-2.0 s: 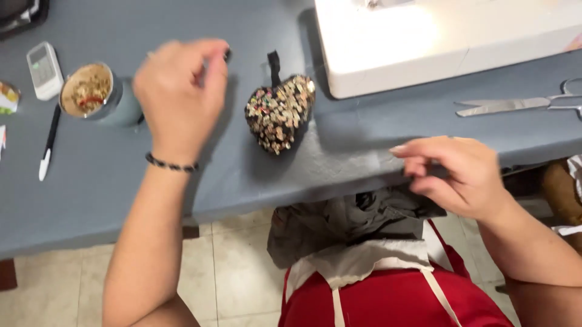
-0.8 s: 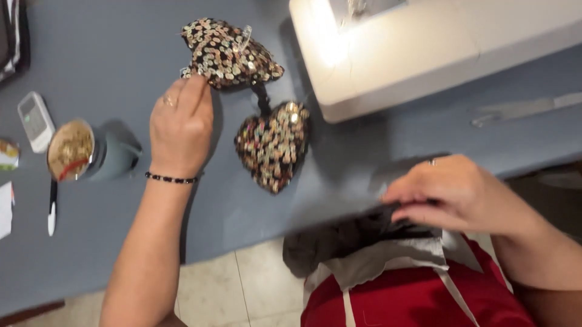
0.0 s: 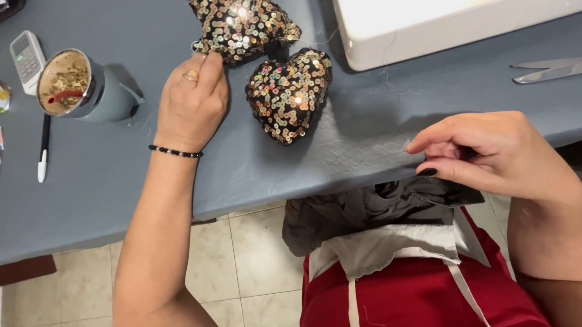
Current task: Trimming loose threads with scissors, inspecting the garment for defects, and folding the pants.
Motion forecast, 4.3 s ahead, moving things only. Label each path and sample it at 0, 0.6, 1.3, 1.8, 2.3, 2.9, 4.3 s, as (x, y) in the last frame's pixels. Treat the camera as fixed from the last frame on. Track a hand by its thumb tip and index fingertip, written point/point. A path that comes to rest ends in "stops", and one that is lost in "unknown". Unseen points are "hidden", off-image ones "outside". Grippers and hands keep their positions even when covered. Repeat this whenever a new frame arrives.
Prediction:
sequined star pincushion: (242, 25) (243, 27) (251, 31) (252, 29) (245, 38) stops
left hand: (212, 63)/(214, 75) (212, 64)/(216, 75) (225, 66)/(225, 72) (225, 67)/(231, 65) (240, 90)/(241, 86) (266, 92)/(274, 88) (249, 90)/(259, 91)
right hand: (424, 169)/(414, 151) (429, 170)/(414, 153) (423, 167)/(411, 150) (420, 169)/(410, 152) (421, 168)/(410, 151) (335, 168)/(320, 136) (290, 163)/(285, 108)

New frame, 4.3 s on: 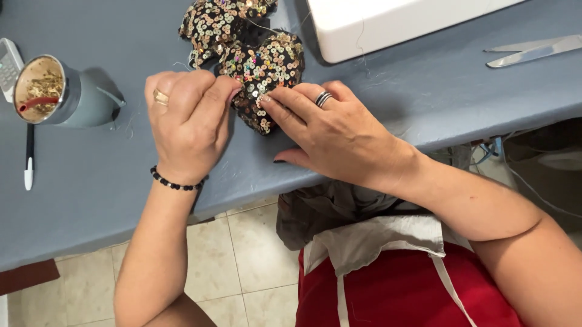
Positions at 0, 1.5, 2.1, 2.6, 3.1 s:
sequined heart pincushion: (262, 80) (263, 86) (263, 88) (262, 90) (249, 94)
left hand: (224, 81)/(235, 82) (210, 80)/(218, 83) (215, 107)/(221, 107) (230, 103)/(235, 98) (220, 109)/(225, 107)
right hand: (275, 155)/(264, 99) (277, 159)/(266, 110) (278, 158)/(267, 112) (279, 157)/(264, 114) (282, 148)/(274, 121)

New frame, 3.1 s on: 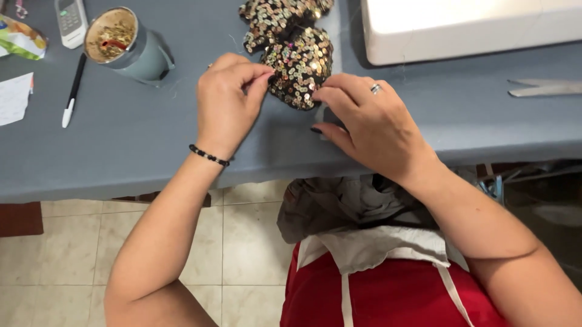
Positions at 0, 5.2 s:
sequined heart pincushion: (298, 67) outside
left hand: (268, 76)/(272, 76) outside
right hand: (318, 121)/(319, 93) (447, 201)/(435, 195)

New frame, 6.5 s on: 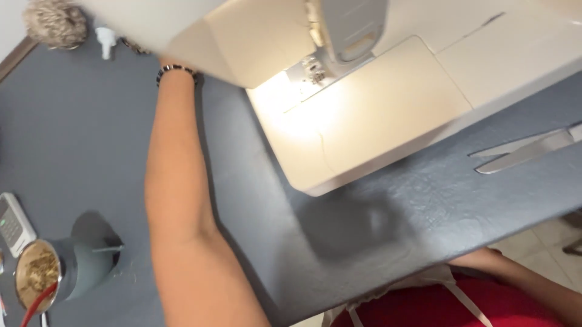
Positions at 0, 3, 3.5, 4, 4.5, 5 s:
dark gray pants: (360, 268) (360, 268) (360, 268) (360, 268) (360, 268) (374, 241)
left hand: (222, 43)/outside (219, 225)/(224, 231) (240, 244)/(239, 257) (228, 251)/(228, 264) outside unknown

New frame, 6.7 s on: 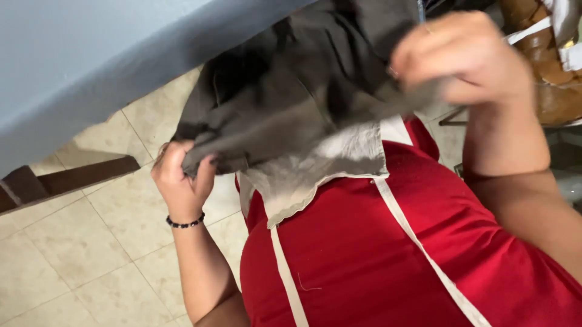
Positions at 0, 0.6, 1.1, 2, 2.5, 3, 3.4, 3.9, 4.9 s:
dark gray pants: (296, 91) (291, 81) (274, 87) (271, 95) (286, 88) (286, 87) stops
left hand: (208, 150)/(192, 145) (253, 102)/(250, 84) (258, 99)/(266, 94) (191, 132)/(176, 128) (293, 66)/(300, 66) (293, 69)/(301, 64) (292, 70)/(301, 68) (293, 70)/(301, 69) (294, 65)/(299, 55)
right hand: (413, 79)/(397, 79) (371, 6)/outside (306, 42)/(301, 40) (300, 53)/(289, 47) (320, 35)/(315, 31) (305, 60)/(310, 49) (313, 49)/(311, 48) (311, 53)/(310, 46) (310, 46)/(317, 39)

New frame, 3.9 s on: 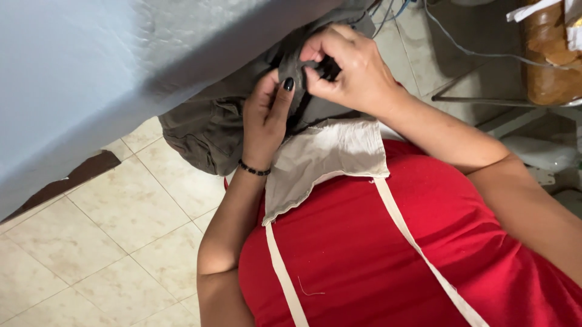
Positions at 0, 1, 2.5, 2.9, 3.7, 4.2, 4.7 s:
left hand: (289, 85)/(296, 80) (290, 80)/(294, 66) (287, 77)/(293, 86) (288, 77)/(295, 79) (289, 77)/(295, 62) stops
right hand: (308, 64)/(307, 56) (308, 58)/(316, 49) (309, 83)/(311, 50) (313, 83)/(310, 51) (303, 97)/(306, 82) (304, 86)/(310, 83) (311, 98)/(314, 85)

